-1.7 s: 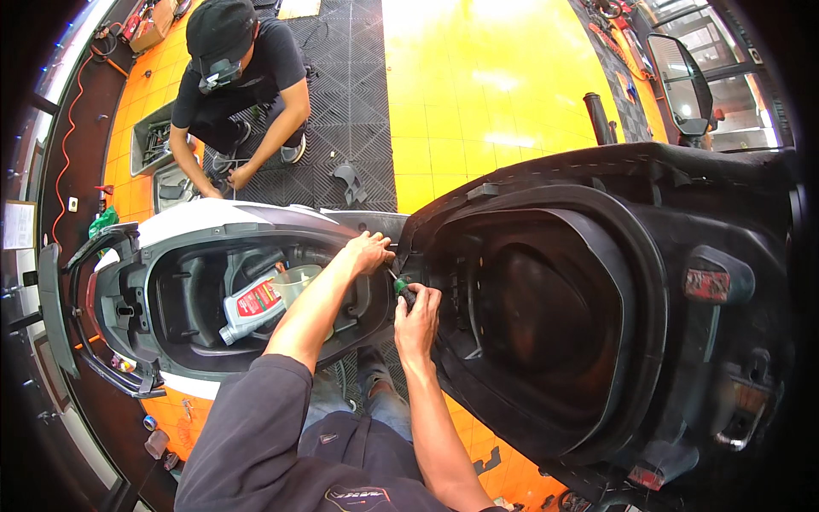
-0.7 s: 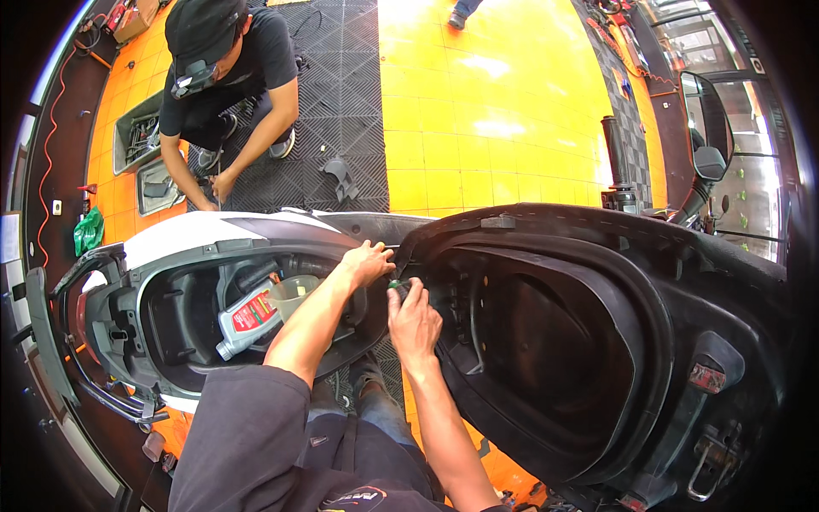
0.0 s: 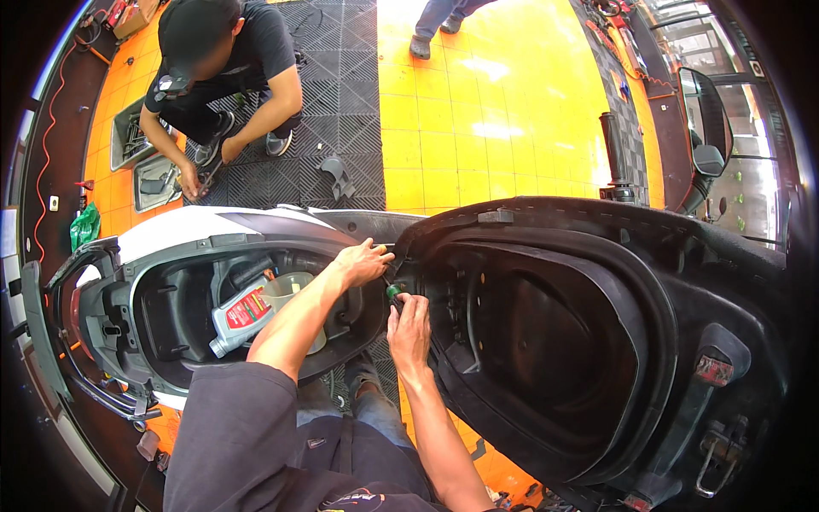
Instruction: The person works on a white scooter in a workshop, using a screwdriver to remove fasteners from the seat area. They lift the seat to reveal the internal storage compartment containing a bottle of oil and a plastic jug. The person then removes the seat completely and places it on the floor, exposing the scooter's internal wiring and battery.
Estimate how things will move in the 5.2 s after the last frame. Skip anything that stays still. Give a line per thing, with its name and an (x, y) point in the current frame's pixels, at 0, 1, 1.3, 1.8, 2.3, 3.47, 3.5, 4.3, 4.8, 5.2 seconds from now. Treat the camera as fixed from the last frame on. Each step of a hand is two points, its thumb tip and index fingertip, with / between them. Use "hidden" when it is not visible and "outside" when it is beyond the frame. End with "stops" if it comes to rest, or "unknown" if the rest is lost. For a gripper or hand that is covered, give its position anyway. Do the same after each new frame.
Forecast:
green and black screwdriver: (394, 294) (398, 294) (399, 296) (402, 296) (399, 297) (428, 439) (431, 442) (399, 400) (402, 341) (400, 341)
left hand: (376, 273)/(378, 269) (372, 273)/(377, 265) (371, 273)/(378, 265) (371, 272)/(379, 264) (366, 272)/(380, 261) (413, 371)/(410, 368) (412, 364)/(411, 362) (377, 395)/(381, 389) (388, 332)/(399, 322) (391, 326)/(397, 319)
right hand: (393, 309)/(402, 297) (396, 306)/(412, 291) (396, 311)/(414, 294) (399, 303)/(414, 289) (396, 313)/(403, 302) (432, 446)/(442, 440) (435, 448)/(444, 442) (402, 420)/(404, 407) (407, 347)/(415, 336) (405, 344)/(413, 335)

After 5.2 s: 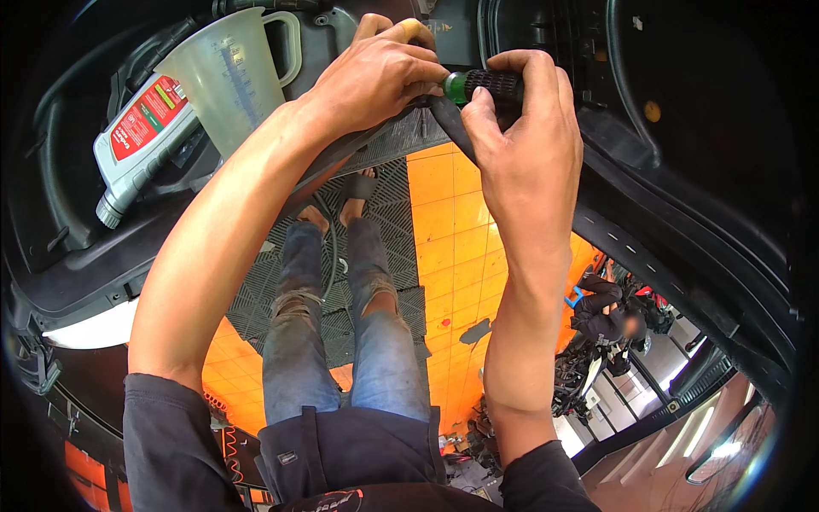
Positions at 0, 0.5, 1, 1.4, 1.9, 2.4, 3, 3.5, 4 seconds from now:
green and black screwdriver: (471, 87) (467, 86) (451, 84) (460, 89) hidden hidden hidden hidden (439, 293)
left hand: (429, 89)/(440, 78) (428, 87)/(438, 80) (433, 102)/(433, 89) (431, 95)/(440, 79) (448, 90)/(466, 79) (436, 80)/(444, 68) (432, 84)/(438, 73) (420, 81)/(428, 52) (411, 65)/(432, 48)
right hand: (484, 95)/(505, 71) (476, 89)/(509, 75) (456, 110)/(482, 58) (482, 81)/(483, 70) (493, 95)/(492, 74) (494, 100)/(492, 71) (495, 113)/(492, 77) (491, 115)/(489, 73) (440, 314)/(458, 299)

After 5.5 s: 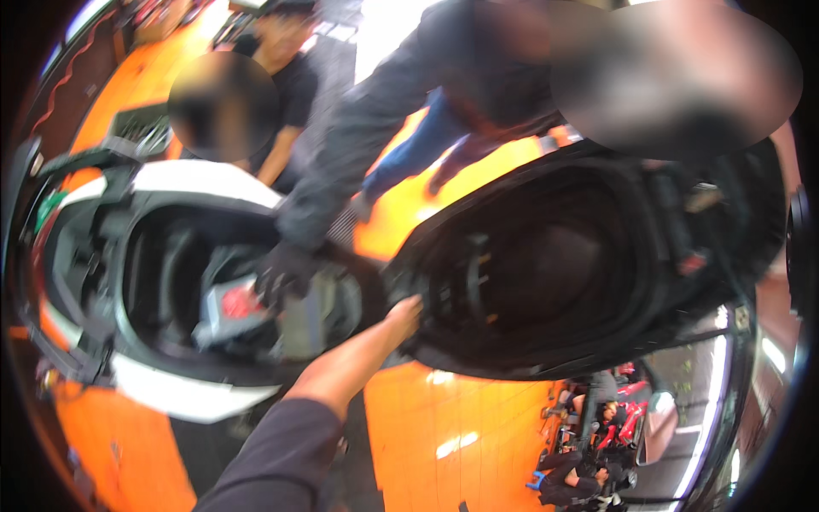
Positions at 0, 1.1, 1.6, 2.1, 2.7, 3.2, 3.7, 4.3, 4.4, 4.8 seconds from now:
green and black screwdriver: hidden (402, 503) (358, 445) (385, 419) hidden hidden hidden hidden hidden hidden
left hand: (401, 330)/(406, 324) (373, 441)/(369, 436) (315, 450)/(315, 448) (349, 438)/(348, 438) (195, 366)/(185, 354) (189, 364)/(188, 367) (192, 368)/(191, 368) (199, 367)/(196, 369) stops
right hand: (374, 491)/(381, 485) (407, 501)/(412, 497) (348, 449)/(347, 437) (354, 440)/(352, 435) (388, 353)/(397, 352) (389, 347)/(396, 343) (337, 395)/(335, 386) (328, 342)/(335, 346) (330, 342)/(338, 348) (333, 345)/(341, 351)

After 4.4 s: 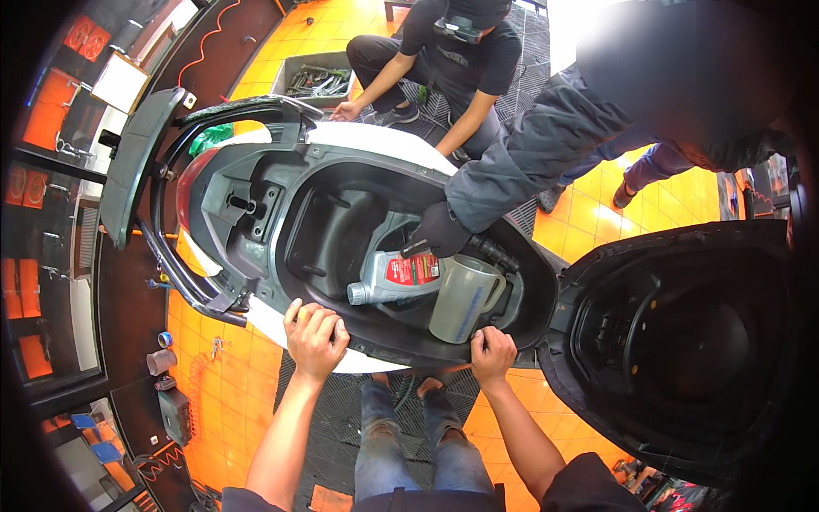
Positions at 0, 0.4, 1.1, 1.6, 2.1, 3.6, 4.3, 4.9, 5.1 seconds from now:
translucent plastic measuring jug: (462, 298) (462, 298) (462, 298) (462, 298) (462, 298) (471, 299) (482, 296) (469, 300) (469, 300)
left hand: (341, 323)/(337, 323) (343, 323)/(339, 322) (347, 323)/(342, 323) (349, 323)/(342, 323) (350, 330)/(345, 328) (349, 336)/(344, 328) (359, 330)/(352, 330) (366, 314)/(356, 314) (362, 315)/(352, 317)
right hand: (478, 334)/(483, 341) (479, 337)/(485, 344) (480, 338)/(486, 343) (480, 339)/(487, 343) (480, 343)/(486, 347) (491, 338)/(496, 329) (510, 317)/(513, 304) (335, 377)/(302, 362) (236, 468)/(199, 451)

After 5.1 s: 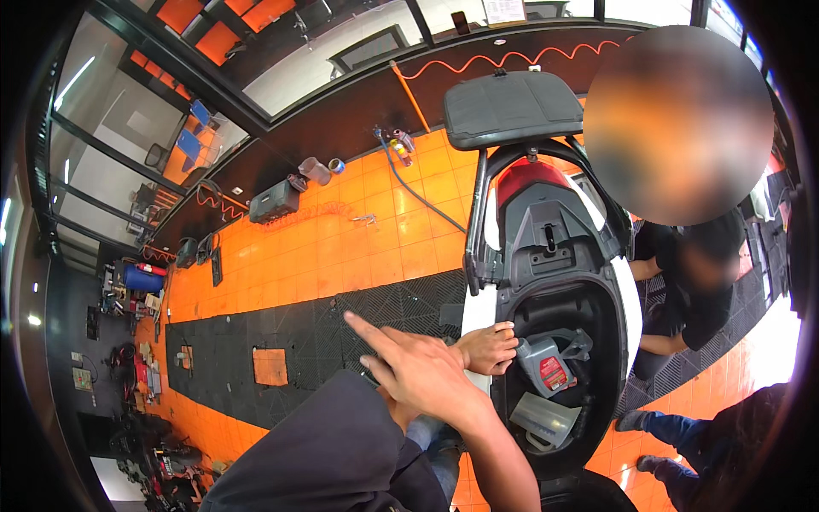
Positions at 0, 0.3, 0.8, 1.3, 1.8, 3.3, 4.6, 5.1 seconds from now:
black scooter seat with attached storage bin: (558, 471) (558, 471) (558, 471) (558, 471) (558, 471) (558, 471) outside (549, 499)
left hand: (510, 363)/(504, 356) (504, 371)/(501, 364) (493, 362)/(495, 353) (489, 359)/(486, 351) (487, 358)/(484, 349) (503, 358)/(500, 351) (535, 288)/(530, 265) (542, 289)/(536, 264)
right hand: (383, 364)/(369, 326) (536, 413)/(530, 412) (519, 431)/(533, 427) (511, 435)/(511, 437) (510, 435)/(510, 436) (498, 438)/(503, 437) unknown

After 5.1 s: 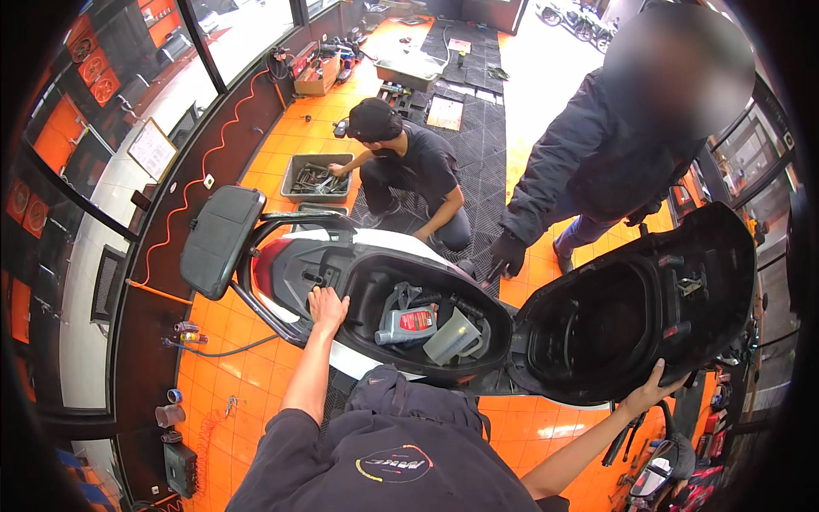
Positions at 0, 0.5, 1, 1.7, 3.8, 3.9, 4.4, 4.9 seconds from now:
black scooter seat with attached storage bin: (520, 346) (524, 340) (526, 342) (534, 341) (328, 402) (308, 389) (254, 348) (262, 330)
translucent plastic measuring jug: (453, 337) (453, 337) (453, 337) (456, 338) (332, 435) (319, 425) (283, 378) (275, 367)
left hand: (349, 298)/(330, 293) (350, 294)/(329, 290) (349, 292)/(329, 288) (344, 289)/(325, 285) outside (294, 506)/outside (280, 452)/(287, 461) (270, 437)/(271, 444)
right hand: (667, 362)/(690, 364) (668, 364)/(692, 366) (667, 362)/(689, 364) (661, 364)/(690, 357) (309, 410)/(309, 364) (274, 383)/(264, 347) (213, 322)/(207, 310) (255, 314)/(251, 303)

